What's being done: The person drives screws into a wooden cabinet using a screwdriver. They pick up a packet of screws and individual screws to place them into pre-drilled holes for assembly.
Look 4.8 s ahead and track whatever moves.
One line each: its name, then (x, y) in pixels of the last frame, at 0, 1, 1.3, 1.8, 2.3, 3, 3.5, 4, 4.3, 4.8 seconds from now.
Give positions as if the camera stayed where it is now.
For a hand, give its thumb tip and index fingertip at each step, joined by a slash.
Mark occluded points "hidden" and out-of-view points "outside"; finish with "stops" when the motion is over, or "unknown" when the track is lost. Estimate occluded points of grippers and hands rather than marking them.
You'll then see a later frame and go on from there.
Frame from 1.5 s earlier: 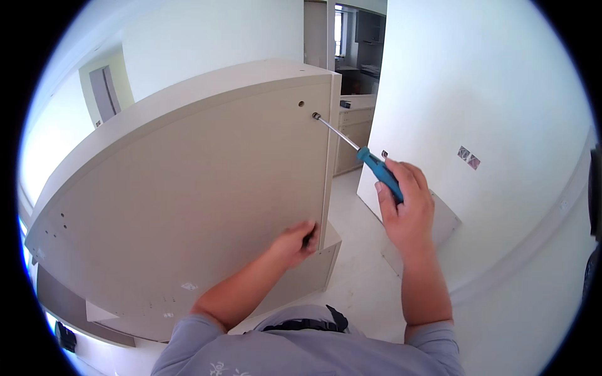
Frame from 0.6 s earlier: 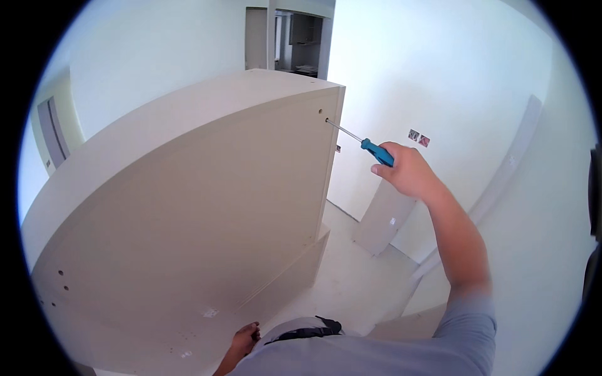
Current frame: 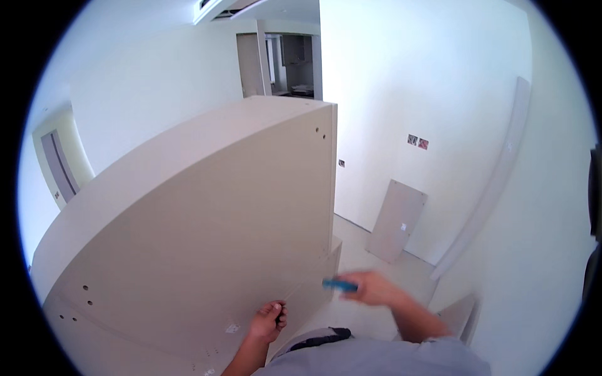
teal-handled screwdriver: (332, 284) (337, 272) (359, 173) (356, 142) (359, 148) (317, 309) (315, 325) (300, 335) (282, 363) (273, 370)
round metal cam screw: (282, 305) (292, 258) (318, 137) (317, 130) (316, 131) (312, 129) (312, 129) hidden hidden hidden
round metal cam screw: hidden hidden hidden hidden hidden hidden (278, 341) (263, 347) (246, 364) (240, 357)
left hand: (276, 305)/(281, 306) (296, 285)/(302, 275) (275, 317)/(279, 310) (266, 339)/(271, 340) (271, 340)/(277, 340) (264, 343)/(273, 343) (271, 341)/(280, 339) (256, 348)/(265, 346) (242, 363)/(248, 362) (236, 355)/(243, 355)
right hand: (343, 293)/(338, 274) (348, 282)/(342, 270) (364, 192)/(367, 178) (369, 156)/(371, 142) (366, 164)/(377, 154) (332, 313)/(324, 302) (326, 327)/(316, 319) (311, 340)/(300, 333) (292, 369)/(285, 361) outside/(280, 369)

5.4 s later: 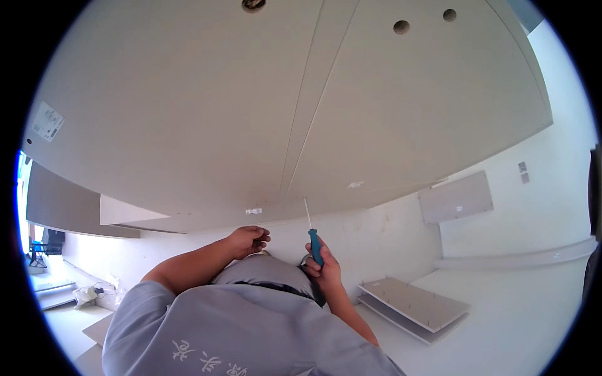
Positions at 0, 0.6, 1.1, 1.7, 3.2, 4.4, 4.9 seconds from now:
teal-handled screwdriver: (313, 236) (305, 237) (312, 250) (313, 251) (307, 239) (306, 239) (331, 245)
round metal cam screw: hidden hidden (268, 220) (279, 219) (296, 197) hidden hidden
left hand: (261, 232)/(267, 234) (258, 238)/(261, 238) (268, 210)/(272, 218) (262, 226)/(275, 210) (287, 216)/(293, 212) (252, 235)/(255, 236) (276, 223)/(282, 223)
right hand: (314, 249)/(315, 240) (301, 250)/(297, 242) (312, 268)/(314, 253) (314, 268)/(315, 251) (308, 252)/(308, 246) (299, 255)/(303, 250) (331, 261)/(335, 248)

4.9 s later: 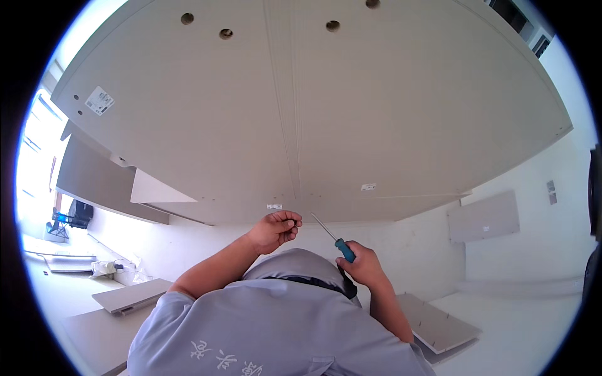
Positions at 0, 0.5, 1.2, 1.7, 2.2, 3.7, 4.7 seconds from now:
teal-handled screwdriver: (340, 245) (342, 246) (294, 252) (290, 268) (307, 259) (420, 147) (320, 272)
round metal cam screw: hidden hidden (260, 217) (274, 229) (294, 210) (353, 34) (352, 35)
left hand: (291, 217)/(297, 218) (283, 226)/(287, 222) (256, 212)/(260, 213) (274, 224)/(279, 225) (290, 205)/(294, 206) (258, 221)/(265, 225) (289, 177)/(300, 187)
right hand: (338, 261)/(344, 249) (344, 261)/(347, 247) (295, 267)/(301, 254) (283, 283)/(293, 273) (300, 275)/(309, 264) (432, 235)/(450, 174) (314, 298)/(333, 275)

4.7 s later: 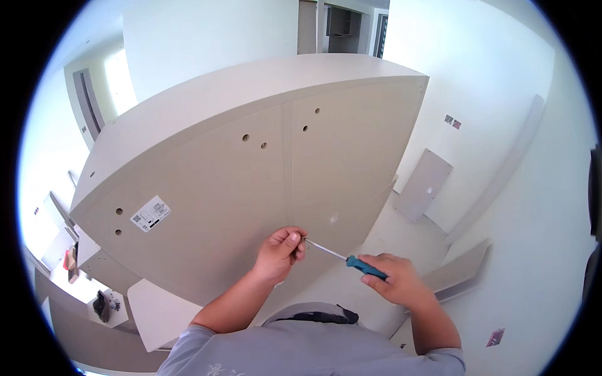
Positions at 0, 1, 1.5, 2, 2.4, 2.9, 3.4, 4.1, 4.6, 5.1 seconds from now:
teal-handled screwdriver: (355, 262) (376, 146) (376, 134) (370, 146) (396, 201) (420, 274) (422, 242) (424, 199) (424, 178) (396, 157)
round metal cam screw: (304, 240) (317, 113) (318, 110) (315, 113) (299, 110) (299, 110) hidden hidden hidden hidden
left hand: (293, 231)/(303, 233) (316, 121)/(330, 119) (297, 261)/(301, 264) (270, 321)/(272, 321) (289, 302)/(291, 303) (282, 255)/(294, 261) (314, 256)/(311, 266) (367, 231)/(362, 241) (376, 199)/(377, 207) (353, 166)/(351, 174)
right hand: (365, 279)/(363, 257) (396, 173)/(400, 149) (397, 147)/(400, 139) (380, 184)/(374, 161) (398, 224)/(399, 211) (418, 282)/(417, 280) (421, 249)/(422, 250) (434, 254)/(436, 255) (426, 182)/(427, 182) (397, 159)/(399, 160)

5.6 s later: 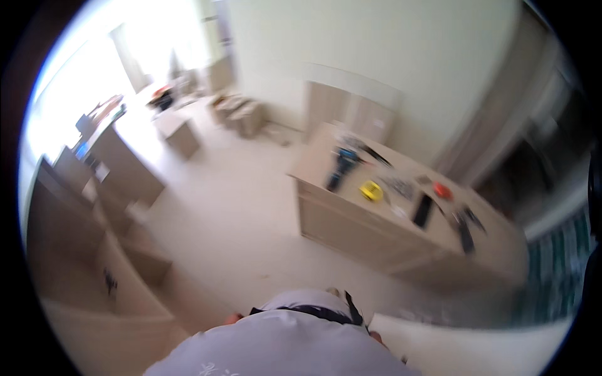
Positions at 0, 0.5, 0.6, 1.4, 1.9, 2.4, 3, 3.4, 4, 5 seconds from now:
teal-handled screwdriver: hidden hidden hidden hidden (192, 164) (167, 185) (155, 186) hidden hidden (281, 305)
clear plastic packet of screws: (110, 281) (110, 281) (110, 281) (110, 281) (111, 279) (110, 297) stops
handful of small dark screws: hidden (114, 294) (114, 294) (114, 294) (115, 294) (115, 294) (119, 299) (117, 284) (164, 265) (294, 275)
left hand: (246, 315)/(243, 316) (256, 307)/(255, 311) (245, 303)/(245, 306) (135, 299)/(129, 318) (129, 291)/(121, 295) (122, 313)/(125, 309) (130, 324)/(128, 318) (131, 311)/(130, 302) (181, 285)/(179, 284) (311, 277)/(305, 276)
right hand: (358, 331)/(364, 331) (350, 252)/(356, 249) (335, 238)/(341, 235) (234, 174)/(238, 171) (193, 168)/(196, 166) (170, 187)/(173, 183) (158, 186)/(159, 183) (161, 186)/(163, 184) (157, 217)/(157, 217) (266, 302)/(278, 307)

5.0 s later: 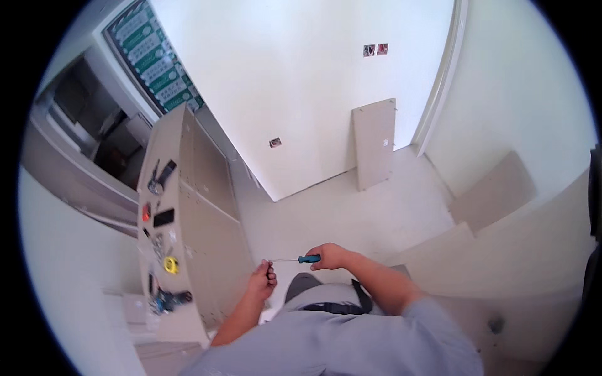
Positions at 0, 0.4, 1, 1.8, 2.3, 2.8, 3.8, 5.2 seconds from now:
teal-handled screwdriver: (304, 259) (316, 215) (419, 167) (508, 199) (530, 280) (536, 335) hidden hidden
handful of small dark screws: (268, 273) hidden hidden hidden hidden hidden (528, 355) (534, 357)
round metal cam screw: (269, 261) (284, 224) (400, 147) (518, 172) (545, 262) (543, 342) hidden hidden
left hand: (265, 262)/(269, 267) (282, 212)/(285, 217) (402, 142)/(403, 145) (516, 173)/(515, 176) (546, 261)/(543, 265) (550, 340)/(548, 341) (520, 360)/(525, 354) (531, 359)/(531, 355)
right hand: (314, 271)/(310, 260) (325, 223)/(320, 215) (418, 175)/(423, 170) (503, 203)/(508, 205) (525, 280)/(527, 287) (536, 327)/(533, 337) unknown

